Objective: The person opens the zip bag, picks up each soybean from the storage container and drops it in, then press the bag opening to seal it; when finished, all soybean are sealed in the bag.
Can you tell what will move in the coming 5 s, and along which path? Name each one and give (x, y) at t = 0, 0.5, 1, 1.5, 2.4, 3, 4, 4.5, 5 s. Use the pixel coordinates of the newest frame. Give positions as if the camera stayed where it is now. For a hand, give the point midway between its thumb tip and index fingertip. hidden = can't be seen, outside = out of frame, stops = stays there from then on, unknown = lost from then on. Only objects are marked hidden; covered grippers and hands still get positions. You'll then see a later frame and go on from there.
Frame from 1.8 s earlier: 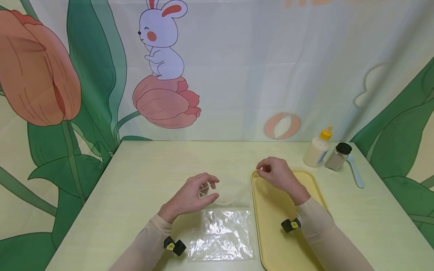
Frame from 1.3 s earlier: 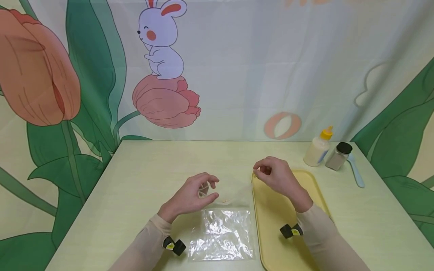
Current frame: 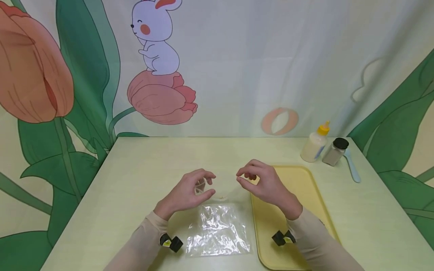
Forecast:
right hand: (237, 176) (236, 176) (235, 176) (235, 175) (234, 178) (236, 178) (236, 179) (240, 175) (250, 164)

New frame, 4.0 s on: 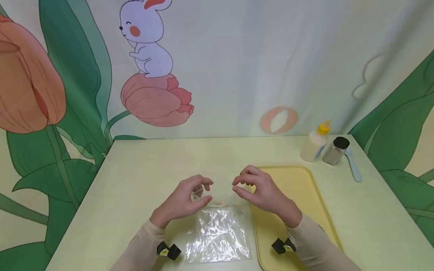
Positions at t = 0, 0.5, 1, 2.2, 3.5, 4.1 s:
right hand: (233, 184) (237, 180) (247, 167) (252, 167) stops

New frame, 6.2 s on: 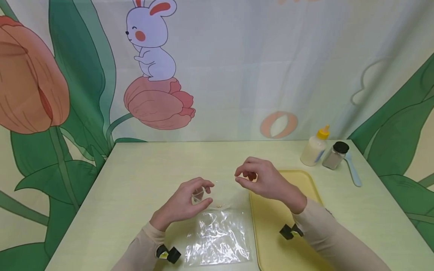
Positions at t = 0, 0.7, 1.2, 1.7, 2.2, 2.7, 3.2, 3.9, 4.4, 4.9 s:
right hand: (235, 176) (231, 178) (234, 175) (241, 169) (245, 168) (248, 168) (250, 171) stops

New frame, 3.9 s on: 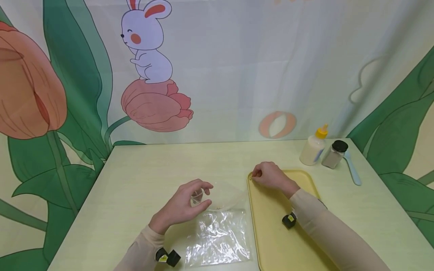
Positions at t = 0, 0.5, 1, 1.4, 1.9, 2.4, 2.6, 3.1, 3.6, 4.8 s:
soybean: hidden hidden (253, 176) (254, 175) (252, 174) (248, 172) (246, 173) (240, 176) (234, 183) hidden
right hand: (250, 175) (250, 175) (251, 174) (252, 173) (251, 172) (247, 171) (246, 171) (240, 174) (234, 180) (240, 172)

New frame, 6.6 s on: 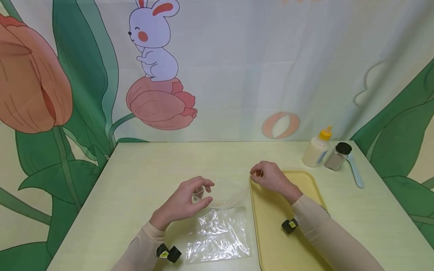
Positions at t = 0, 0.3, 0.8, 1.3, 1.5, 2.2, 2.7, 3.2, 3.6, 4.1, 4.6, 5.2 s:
soybean: hidden hidden hidden hidden (252, 179) (253, 177) (252, 176) (249, 175) (245, 178) (239, 182) (236, 185) hidden
right hand: (248, 173) (249, 175) (251, 176) (251, 177) (251, 177) (251, 175) (250, 174) (248, 173) (244, 176) (240, 181) (235, 183) (236, 182)

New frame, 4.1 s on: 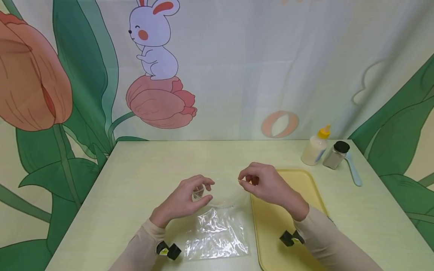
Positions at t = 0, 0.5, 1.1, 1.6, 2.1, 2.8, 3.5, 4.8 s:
right hand: (239, 179) (235, 181) (235, 180) (240, 174) (244, 170) (247, 167) (249, 169) (250, 174)

